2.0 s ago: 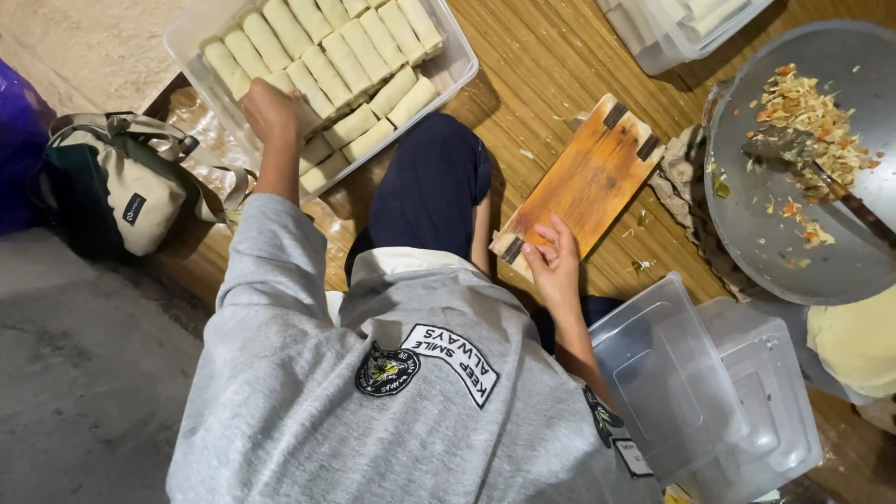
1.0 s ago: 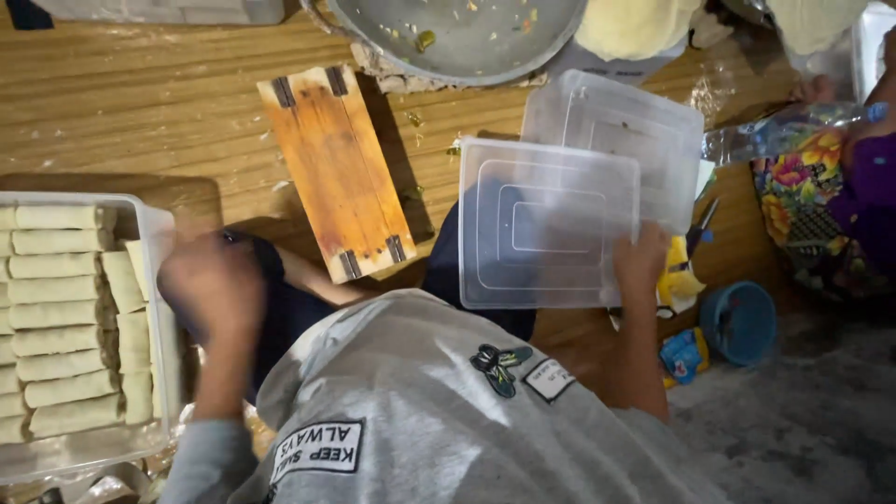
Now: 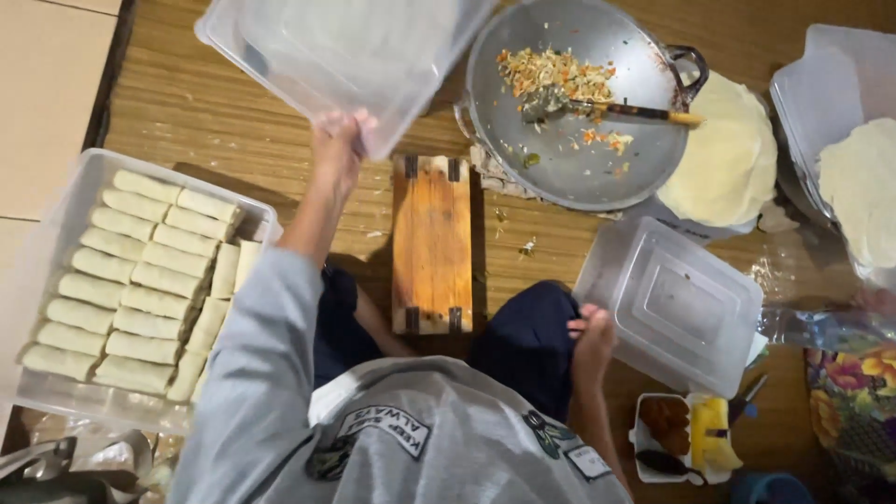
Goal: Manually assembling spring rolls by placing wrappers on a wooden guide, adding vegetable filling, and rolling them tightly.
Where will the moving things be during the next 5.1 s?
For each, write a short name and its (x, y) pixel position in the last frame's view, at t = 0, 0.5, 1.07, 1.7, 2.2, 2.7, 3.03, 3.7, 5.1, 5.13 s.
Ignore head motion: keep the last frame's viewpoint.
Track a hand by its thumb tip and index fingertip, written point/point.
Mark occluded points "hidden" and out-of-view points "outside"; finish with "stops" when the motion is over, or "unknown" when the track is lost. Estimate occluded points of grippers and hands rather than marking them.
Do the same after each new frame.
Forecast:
clear plastic lid: (343, 45) (345, 9) (397, 17) stops
stack of wrappers on a plastic tray: (721, 151) (721, 151) (721, 151) (721, 151) (748, 143) (747, 146) (746, 154) (745, 176) (735, 168) (740, 169)
left hand: (350, 123)/(337, 117) (347, 80)/(348, 92) (443, 281)/(454, 254) (539, 214)/(539, 213) (527, 208)/(519, 204) (618, 298)/(630, 272) (621, 322)/(630, 290) (616, 329)/(632, 293) (614, 323)/(631, 285) (614, 322)/(631, 285)
right hand: (608, 314)/(586, 313) (557, 320)/(546, 314) (676, 274)/(675, 283) (704, 221)/(684, 223) (722, 218)/(700, 224) (730, 205)/(695, 211) (732, 216)/(700, 219) (747, 256)/(726, 252) (746, 246)/(733, 250) (745, 245)/(731, 248)

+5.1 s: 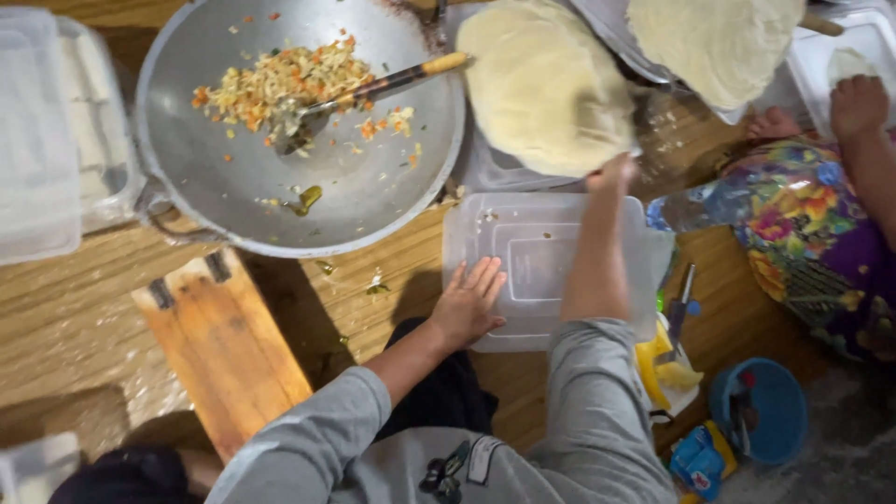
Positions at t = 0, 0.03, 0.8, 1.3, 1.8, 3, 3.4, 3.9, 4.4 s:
stack of wrappers on a plastic tray: (546, 87) (551, 86) (556, 183) (549, 266) (533, 303) (517, 299) (515, 301) (536, 270) (538, 286)
left hand: (503, 324)/(503, 273) (503, 323)/(504, 272) (502, 327)/(497, 279) (478, 325)/(469, 286) (441, 365)/(444, 334) (461, 401)/(459, 362) (439, 344)/(434, 317) (453, 247)/(457, 249) (424, 312)/(411, 285)
right hand: (624, 146)/(617, 153) (621, 146)/(614, 152) (628, 262)/(621, 256) (573, 361)/(570, 348) (517, 404)/(513, 401) (615, 240)/(623, 231) (639, 275)/(631, 301) (672, 309)/(635, 324) (596, 277)/(594, 277)

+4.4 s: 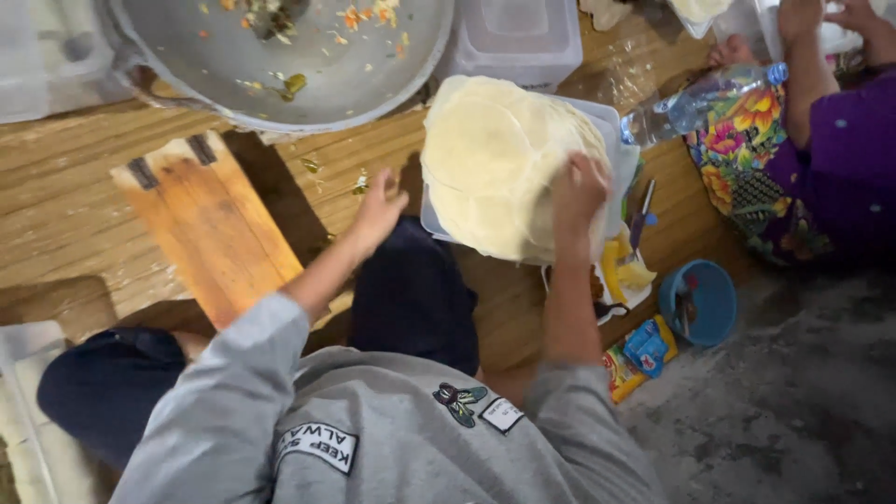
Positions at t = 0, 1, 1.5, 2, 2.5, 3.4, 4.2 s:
single round spring roll wrapper: hidden (484, 171) (429, 237) (284, 267) (206, 295) (172, 374) (185, 254)
left hand: (406, 196)/(391, 171) (346, 280)/(350, 258) (419, 243)/(402, 186) (229, 252)/(253, 268) (144, 312)/(168, 300) (114, 396)/(113, 373) (184, 303)/(185, 278)
right hand: (573, 162)/(572, 162) (476, 115)/(482, 114) (431, 247)/(430, 246) (306, 216)/(308, 220) (242, 253)/(242, 248) (217, 345)/(188, 353) (241, 260)/(216, 259)

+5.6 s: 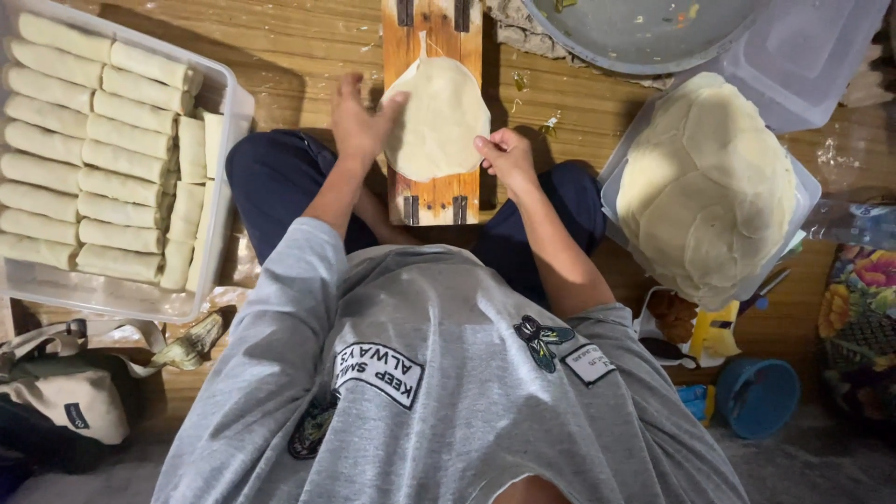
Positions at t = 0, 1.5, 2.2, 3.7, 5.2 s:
single round spring roll wrapper: (435, 118) (477, 128) (468, 29) (428, 104) (411, 100)
left hand: (397, 94)/(364, 81) (443, 131)/(439, 110) (420, 40)/(423, 41) (460, 181)/(459, 125) outside/(566, 24)
right hand: (479, 143)/(483, 148) (487, 117)/(485, 111) (502, 54)/(494, 46) outside outside

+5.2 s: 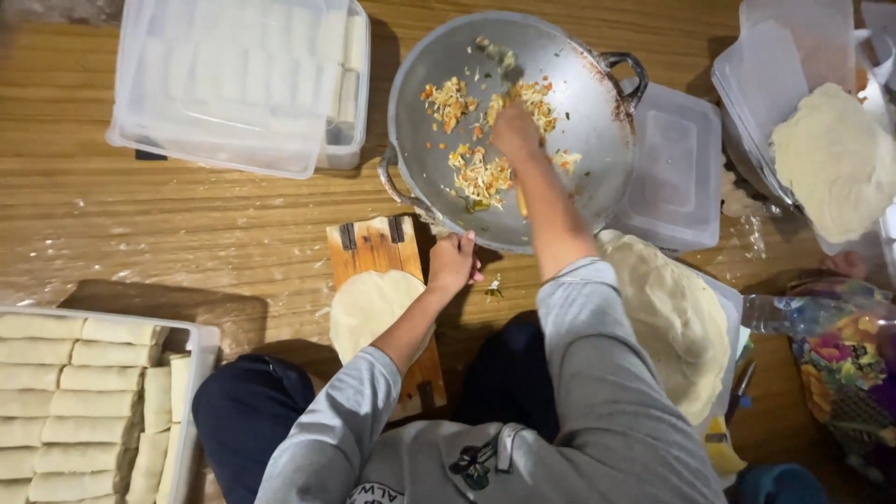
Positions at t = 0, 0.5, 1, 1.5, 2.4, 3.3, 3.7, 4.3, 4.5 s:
metal spatula with wooden handle: (510, 119) (533, 170) (549, 199) stops
portion of vegetable filling: hidden hidden hidden hidden (477, 236) (360, 361) (370, 361) (363, 359) (358, 369)
left hand: (468, 235)/(474, 252) (466, 243)/(473, 263) (334, 376)/(327, 376) (328, 387)/(323, 387) (324, 386)/(321, 382) (355, 370)/(352, 365) (367, 367)/(365, 360) (356, 361)/(355, 361) (341, 370)/(345, 365)
right hand: (502, 119)/(520, 110) (543, 195)/(548, 197) (492, 186)/(490, 175) (494, 217)/(488, 197) (481, 235)/(477, 226) (375, 361)/(371, 355) (380, 361)/(373, 354) (391, 336)/(385, 336) (453, 244)/(451, 244)

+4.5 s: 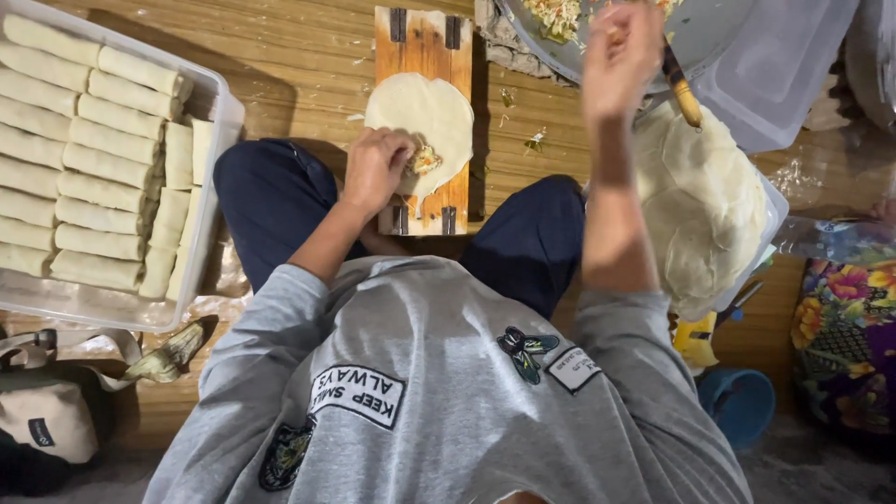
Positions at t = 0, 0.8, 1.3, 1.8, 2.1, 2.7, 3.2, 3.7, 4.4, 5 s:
left hand: (403, 157)/(410, 153) (407, 179)/(414, 141) (407, 172)/(413, 152) (405, 172)/(407, 149) (402, 161)/(402, 158) (413, 174)/(411, 178) (423, 186)/(423, 181) (409, 183)/(409, 171) (410, 149)/(409, 145) (435, 187)/(435, 149)
right hand: (590, 29)/(592, 24) (432, 168)/(431, 151) (423, 175)/(422, 150) (428, 177)/(427, 151) (432, 174)/(438, 165) (447, 164)/(444, 162) (441, 192)/(437, 178) (438, 177)/(437, 175) (438, 154)/(438, 142) (442, 152)/(436, 124)

